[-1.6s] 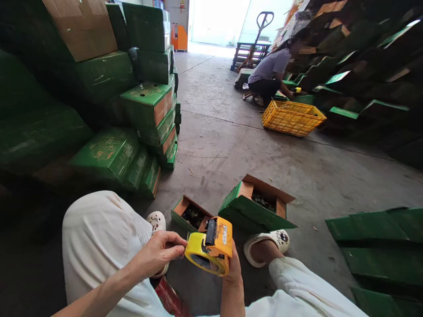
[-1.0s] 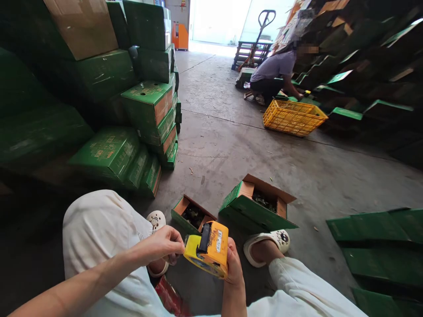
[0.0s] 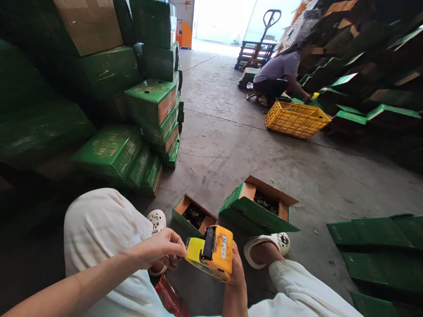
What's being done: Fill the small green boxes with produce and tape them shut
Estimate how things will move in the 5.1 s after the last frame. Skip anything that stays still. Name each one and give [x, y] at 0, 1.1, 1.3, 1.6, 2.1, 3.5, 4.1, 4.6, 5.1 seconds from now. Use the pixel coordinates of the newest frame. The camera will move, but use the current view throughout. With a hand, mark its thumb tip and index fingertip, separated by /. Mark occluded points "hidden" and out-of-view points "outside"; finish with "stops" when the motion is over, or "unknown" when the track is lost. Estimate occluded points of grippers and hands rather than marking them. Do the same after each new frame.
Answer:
orange tape dispenser with yellow tape roll: [211, 252] [215, 253] [214, 252] [214, 253] [211, 252] [212, 252] [219, 252] [225, 262] [243, 286]
left hand: [186, 254]/[182, 253] [192, 250]/[183, 252] [191, 246]/[184, 249] [190, 233]/[185, 245] [193, 239]/[185, 243] [194, 233]/[186, 236] [199, 222]/[193, 225] [194, 212]/[188, 216] [196, 219]/[207, 246]
right hand: [225, 250]/[219, 243] [229, 248]/[222, 244] [228, 248]/[222, 244] [229, 248]/[222, 244] [225, 249]/[223, 250] [224, 252]/[211, 251] [228, 255]/[221, 259] [233, 261]/[242, 280] [259, 289]/[247, 291]

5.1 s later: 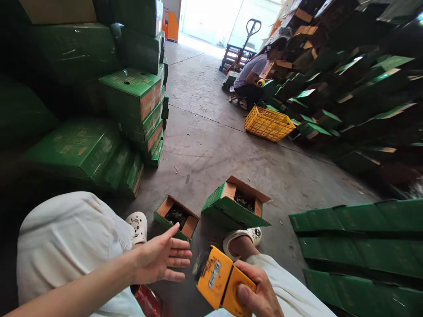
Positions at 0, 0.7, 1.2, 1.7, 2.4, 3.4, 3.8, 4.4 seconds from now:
orange tape dispenser with yellow tape roll: [223, 283] [223, 289] [222, 287] [221, 285] [218, 279] [213, 269] [209, 265] [207, 255]
left hand: [179, 221]/[190, 246] [197, 251]/[202, 263] [200, 255]/[209, 251] [197, 259]/[192, 257] [191, 229]/[184, 236] [191, 239]/[189, 237] [193, 224]/[184, 232] [180, 202]/[174, 207]
right hand: [238, 286]/[226, 286] [239, 297]/[231, 291] unknown

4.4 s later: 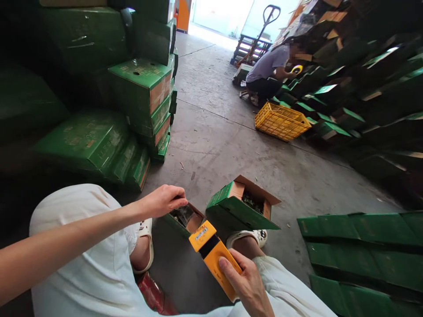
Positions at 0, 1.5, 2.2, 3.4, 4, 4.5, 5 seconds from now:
orange tape dispenser with yellow tape roll: [214, 257] [209, 217] [202, 210] [215, 198] [217, 201] [194, 204] [187, 206]
small green cardboard box: [184, 217] [184, 217] [181, 211] [190, 214] [192, 215] [189, 216] [183, 212]
left hand: [188, 201]/[181, 206] [175, 194]/[171, 197] [172, 196]/[173, 199] [174, 215]/[176, 210] [173, 214]/[186, 205] [177, 213]/[181, 212] [169, 204]/[171, 197]
right hand: [219, 256]/[222, 269] [205, 209]/[210, 221] [199, 205]/[204, 215] [213, 193]/[217, 205] [216, 196]/[220, 208] [195, 199]/[193, 208] [188, 204]/[190, 211]

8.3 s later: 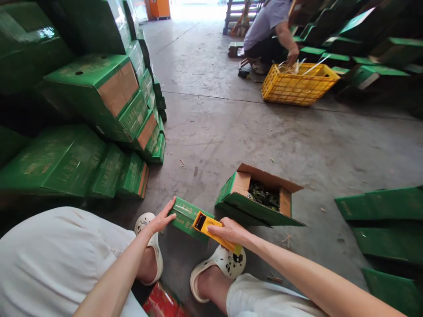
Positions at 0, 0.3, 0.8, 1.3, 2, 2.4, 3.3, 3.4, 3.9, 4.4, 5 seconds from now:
orange tape dispenser with yellow tape roll: [215, 232] [215, 233] [239, 242] [226, 239] [229, 224] [225, 225] [203, 216] [211, 218] [221, 224] [212, 220] [215, 225]
small green cardboard box: [189, 218] [186, 220] [188, 220] [186, 220] [185, 217] [186, 214] [183, 211] [183, 211] [183, 211] [184, 211] [190, 214]
left hand: [175, 216]/[176, 198] [186, 241]/[194, 208] [193, 239]/[200, 209] [192, 239]/[200, 210] [189, 233]/[198, 208] [191, 213]/[182, 196] [184, 200]/[183, 201] [175, 196]/[174, 197] [173, 198]/[171, 198] [174, 202]/[169, 195] [185, 229]/[180, 201]
right hand: [209, 228]/[218, 235] [210, 229]/[219, 237] [232, 239]/[244, 245] [219, 235]/[222, 236] [223, 228]/[229, 226] [224, 222]/[225, 222] [204, 217]/[208, 221] [210, 219]/[214, 223] [219, 223]/[222, 222] [210, 221]/[218, 225] [210, 224]/[219, 230]

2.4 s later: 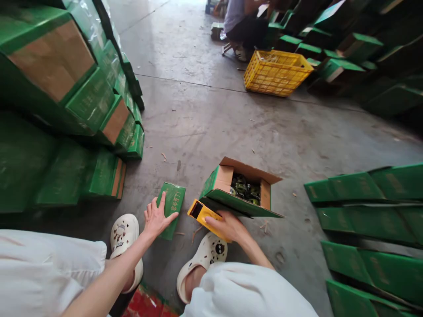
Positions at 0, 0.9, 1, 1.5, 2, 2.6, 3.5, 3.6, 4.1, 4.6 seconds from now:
orange tape dispenser with yellow tape roll: [208, 219] [185, 213] [193, 214] [204, 217] [196, 214] [198, 220] [207, 235] [206, 233] [190, 226] [196, 222]
left hand: [174, 209]/[164, 192] [164, 198]/[163, 199] [153, 194]/[153, 194] [153, 195]/[152, 195] [155, 199]/[150, 192] [167, 226]/[161, 198] [160, 222]/[158, 199] [159, 221]/[158, 199] [165, 228]/[160, 200] [166, 227]/[162, 198]
right hand: [206, 217]/[208, 215] [185, 215]/[190, 218] [192, 216]/[196, 218] [202, 217]/[206, 214] [193, 216]/[202, 218] [192, 220]/[202, 224] [204, 235]/[209, 239] [201, 233]/[208, 237] [187, 224]/[193, 230] [191, 221]/[200, 227]

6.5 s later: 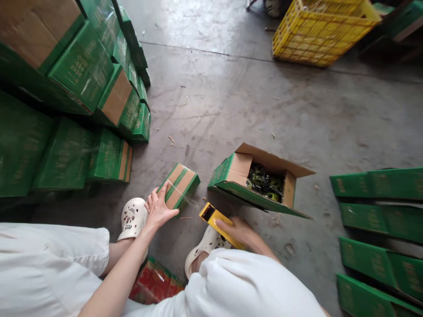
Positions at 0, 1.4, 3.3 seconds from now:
orange tape dispenser with yellow tape roll: [221, 225] [211, 203] outside
small green cardboard box: [178, 188] [168, 185] outside
left hand: [176, 208]/[166, 183] [161, 186]/[147, 171] unknown
right hand: [216, 221]/[221, 229] [200, 197]/[212, 204] unknown

